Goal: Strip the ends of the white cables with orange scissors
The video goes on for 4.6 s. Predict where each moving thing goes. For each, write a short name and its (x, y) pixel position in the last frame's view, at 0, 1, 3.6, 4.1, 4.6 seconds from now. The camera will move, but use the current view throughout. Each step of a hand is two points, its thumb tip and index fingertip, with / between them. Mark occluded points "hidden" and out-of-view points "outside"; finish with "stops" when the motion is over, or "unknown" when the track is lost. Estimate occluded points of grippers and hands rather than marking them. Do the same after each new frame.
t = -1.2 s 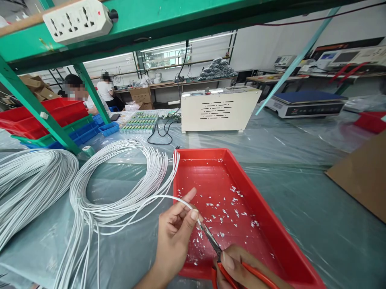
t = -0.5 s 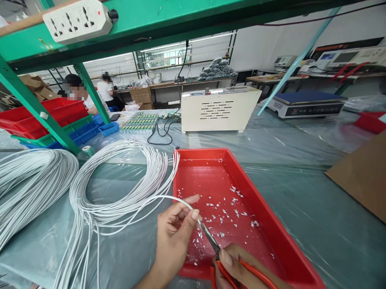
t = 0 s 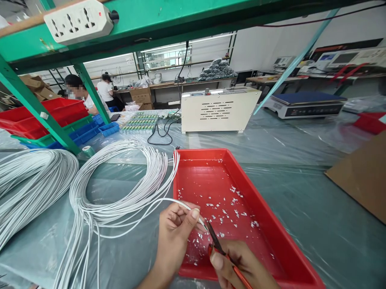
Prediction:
orange-handled scissors: hidden (241, 235) hidden hidden (219, 254)
single white cable: (158, 201) (158, 214) (156, 195) (156, 195) (153, 209)
left hand: (199, 208)/(200, 211) (214, 223)/(214, 223) (199, 210)/(200, 204) (198, 209)/(198, 209) (194, 207)/(194, 216)

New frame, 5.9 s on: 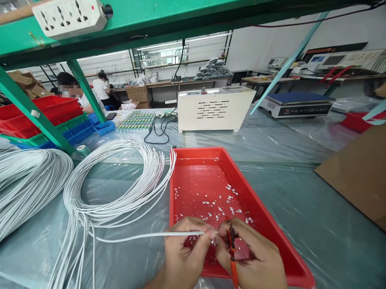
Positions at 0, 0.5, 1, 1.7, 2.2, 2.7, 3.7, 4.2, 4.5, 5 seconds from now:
orange-handled scissors: (232, 250) (239, 244) (239, 238) (247, 237) (262, 230) (249, 232) (239, 226) (242, 231) (245, 236) (239, 222)
single white cable: (151, 234) (153, 222) (154, 219) (156, 219) (155, 220) (156, 220) (153, 235) (151, 235) (153, 234) (155, 231)
left hand: (210, 231)/(212, 235) (207, 218)/(205, 224) (208, 220)/(206, 218) (211, 220)/(207, 216) (206, 217)/(205, 213) (207, 217)/(206, 215) (220, 228)/(212, 227) (209, 218)/(214, 216) (211, 224)/(219, 225) (217, 228)/(222, 233)
right hand: (218, 235)/(222, 244) (226, 228)/(229, 239) (215, 231)/(214, 229) (222, 228)/(221, 228) (236, 223)/(245, 223) (223, 221)/(220, 212) (216, 223)/(216, 225) (215, 226)/(214, 215) (215, 230)/(216, 221) (222, 217)/(223, 232)

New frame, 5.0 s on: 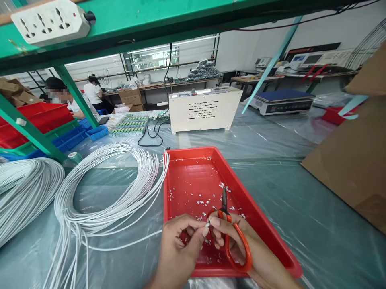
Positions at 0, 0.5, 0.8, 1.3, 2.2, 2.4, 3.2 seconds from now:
orange-handled scissors: (228, 221) (230, 227) (230, 225) (233, 236) (233, 238) (235, 235) (237, 239)
left hand: (208, 228)/(213, 233) (202, 229)/(211, 227) (204, 227)/(212, 228) (201, 229)/(209, 228) (205, 230)/(213, 231) (205, 227)/(210, 225) (203, 232)/(212, 228)
right hand: (212, 216)/(214, 231) (206, 228)/(207, 223) (210, 227)/(210, 226) (206, 233)/(206, 224) (213, 232)/(216, 231) (214, 227)/(215, 225) (215, 224)/(213, 227)

